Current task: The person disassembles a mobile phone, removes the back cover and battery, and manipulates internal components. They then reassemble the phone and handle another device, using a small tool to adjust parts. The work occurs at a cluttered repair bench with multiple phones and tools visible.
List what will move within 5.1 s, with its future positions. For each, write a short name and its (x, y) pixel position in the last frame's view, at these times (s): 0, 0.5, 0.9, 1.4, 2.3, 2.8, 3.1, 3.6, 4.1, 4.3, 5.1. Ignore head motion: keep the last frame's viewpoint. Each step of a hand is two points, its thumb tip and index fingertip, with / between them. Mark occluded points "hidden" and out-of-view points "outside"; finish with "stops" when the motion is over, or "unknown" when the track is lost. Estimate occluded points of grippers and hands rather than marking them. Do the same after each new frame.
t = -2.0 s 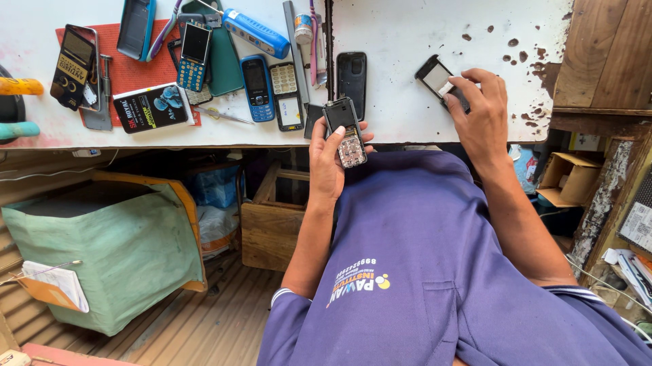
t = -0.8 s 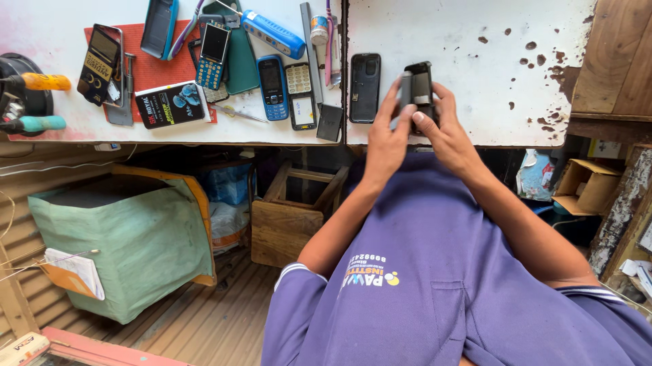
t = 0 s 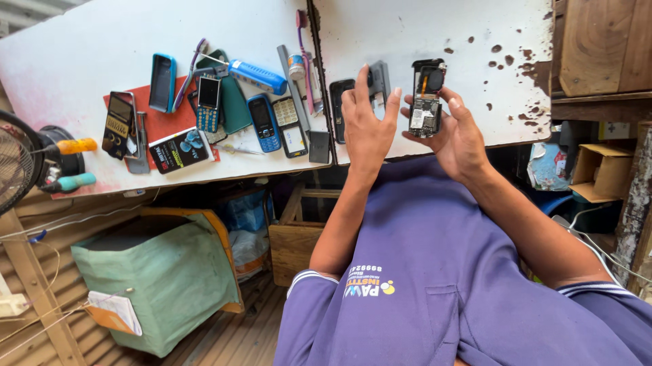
phone circuit board with screen: (426, 102) (435, 111) (423, 121) (423, 149) (429, 152) (431, 154) (432, 153) (435, 159) (432, 160) (430, 159) (423, 162)
black phone front housing: (427, 98) (439, 106) (426, 117) (425, 151) (433, 154) (435, 155) (435, 155) (437, 160) (434, 161) (432, 160) (424, 163)
grey phone rear housing: (379, 89) (395, 106) stops
left hand: (402, 92)/(368, 65) (407, 109)/(416, 94) (405, 125)/(413, 105) (413, 145)/(419, 124) (426, 175)/(425, 122) (427, 177)/(427, 120) (425, 166)/(425, 114) (420, 153)/(421, 120) (423, 152)/(422, 123) (422, 150)/(421, 124) (420, 150)/(421, 134)
right hand: (454, 100)/(432, 85) (453, 123)/(450, 102) (451, 121)/(457, 100) (431, 165)/(417, 137) (435, 172)/(424, 144) (439, 171)/(424, 148) (437, 169)/(421, 147) (442, 153)/(437, 136) (438, 154)/(435, 141) (435, 156)/(434, 140) (429, 153)/(431, 145)

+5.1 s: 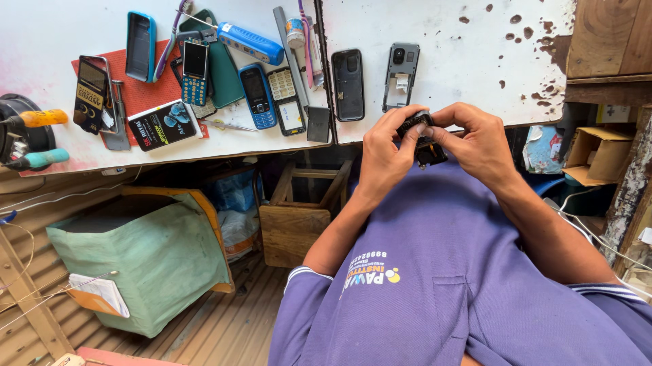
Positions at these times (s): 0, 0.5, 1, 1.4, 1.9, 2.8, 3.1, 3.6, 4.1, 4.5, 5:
phone circuit board with screen: (423, 138) (421, 136) (426, 113) (439, 103) (427, 108) (438, 115) (434, 111) (430, 120) (420, 129) (417, 135) (420, 138)
black phone front housing: (424, 139) (422, 136) (426, 115) (439, 102) (426, 107) (439, 113) (435, 109) (431, 119) (421, 127) (418, 134) (422, 138)
left hand: (421, 125)/(423, 107) (421, 122)/(419, 94) (420, 113)/(413, 79) (411, 124)/(410, 98) (415, 114)/(409, 86) (426, 129)/(426, 101) (422, 124)/(423, 100) (419, 130)/(422, 99) (416, 105)/(416, 91) (416, 108)/(417, 98) (433, 126)/(430, 99)
right hand: (429, 129)/(431, 120) (429, 135)/(428, 113) (433, 117)/(439, 96) (452, 107)/(472, 71) (437, 111)/(437, 99) (434, 118)/(439, 103) (433, 117)/(435, 99) (445, 103)/(445, 86) (434, 114)/(438, 88) (442, 111)/(442, 99) (439, 113)/(438, 100)

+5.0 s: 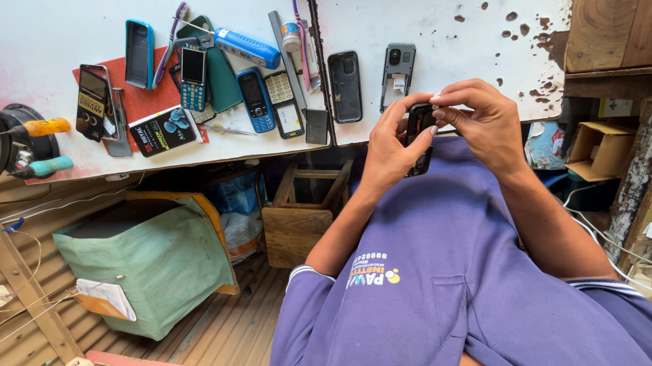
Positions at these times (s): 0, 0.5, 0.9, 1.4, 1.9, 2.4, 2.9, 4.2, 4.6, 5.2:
phone circuit board with screen: (419, 138) (417, 131) (417, 138) (422, 136) (422, 134) (429, 134) (429, 130) (471, 121) (476, 116) (417, 106)
black phone front housing: (420, 138) (417, 134) (417, 140) (422, 138) (422, 136) (429, 136) (429, 132) (472, 119) (477, 114) (417, 105)
left hand: (431, 127)/(427, 99) (431, 128)/(426, 97) (433, 128)/(424, 95) (440, 129)/(433, 103) (438, 127)/(431, 102) (445, 125)/(437, 102) (452, 131)/(430, 75) (423, 321)/(499, 319) outside (419, 123)/(393, 66)
right hand: (437, 113)/(435, 100) (437, 112)/(436, 101) (438, 113)/(440, 103) (442, 114)/(442, 107) (441, 115)/(443, 98) (447, 113)/(448, 100) (453, 115)/(443, 101) (499, 96)/(498, 87) (505, 95)/(503, 83) (443, 78)/(434, 60)

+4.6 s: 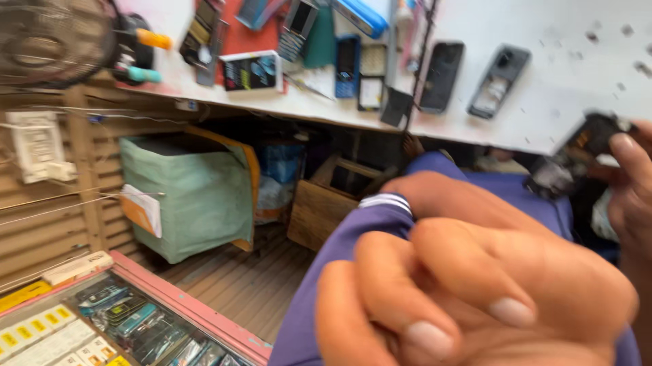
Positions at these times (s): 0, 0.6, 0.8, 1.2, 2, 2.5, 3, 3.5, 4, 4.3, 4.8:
phone circuit board with screen: (573, 159) (521, 124) (520, 125) (521, 128) (520, 129) (518, 128) (522, 129) (474, 157) (430, 154) (436, 135) (457, 143)
black phone front housing: (574, 157) (522, 123) (521, 124) (521, 127) (522, 129) (520, 127) (522, 128) (474, 157) (430, 153) (436, 134) (455, 132)
grey phone rear housing: (498, 81) (498, 81) (498, 81) (498, 81) (498, 81) (498, 81) (498, 81) (498, 81) (498, 81) (475, 112) (453, 128)
left hand: outside (518, 142)/(511, 76) (519, 141)/(519, 77) (521, 140)/(522, 81) (528, 130)/(517, 88) (532, 129)/(515, 88) (535, 130)/(518, 89) (480, 155)/(467, 126) (435, 138)/(432, 121) (408, 111)/(438, 94) (456, 119)/(457, 89)
right hand: (617, 145)/(619, 133) (564, 103)/(558, 83) (570, 105)/(558, 83) (558, 116)/(557, 88) (537, 132)/(569, 88) (534, 130)/(569, 88) (538, 129)/(571, 89) (491, 149)/(499, 124) (486, 140)/(521, 57) (474, 167)/(493, 79) (458, 177)/(463, 93)

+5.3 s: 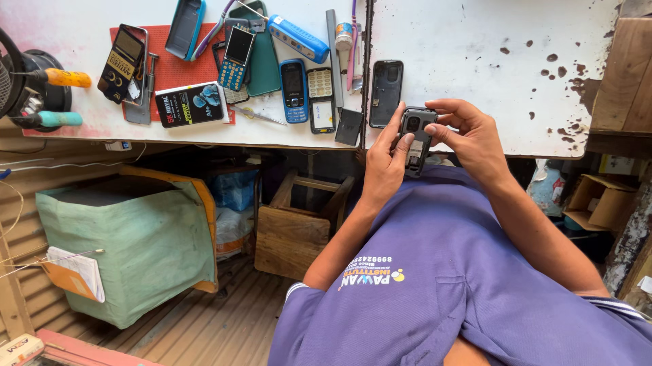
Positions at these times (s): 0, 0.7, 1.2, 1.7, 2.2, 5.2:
black phone front housing: (415, 142) (421, 130) (428, 128) (436, 128) (440, 132) hidden
grey phone rear housing: (415, 140) (424, 134) (430, 133) (436, 135) (440, 140) hidden
left hand: (412, 135)/(402, 102) (414, 147)/(408, 123) (407, 143)/(404, 128) (416, 150)/(404, 124) (427, 154)/(406, 133) (243, 132)/(220, 125)
right hand: (429, 129)/(428, 106) (442, 130)/(448, 101) (448, 128)/(452, 109) (450, 127)/(451, 115) (453, 149)/(452, 128) unknown

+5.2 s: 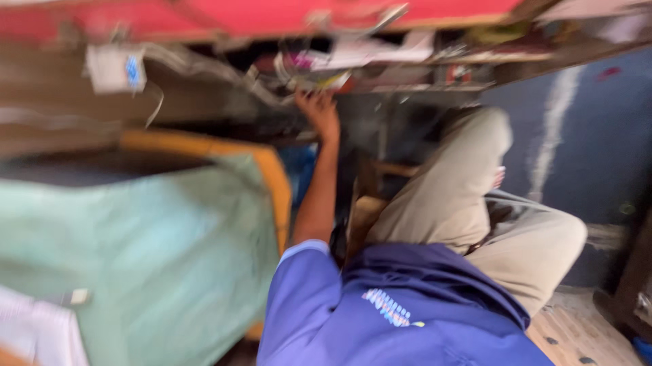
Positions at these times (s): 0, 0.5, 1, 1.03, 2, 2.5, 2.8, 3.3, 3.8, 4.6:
left hand: (326, 72)/(285, 64) (448, 133)/(440, 132) outside outside outside outside outside outside outside outside

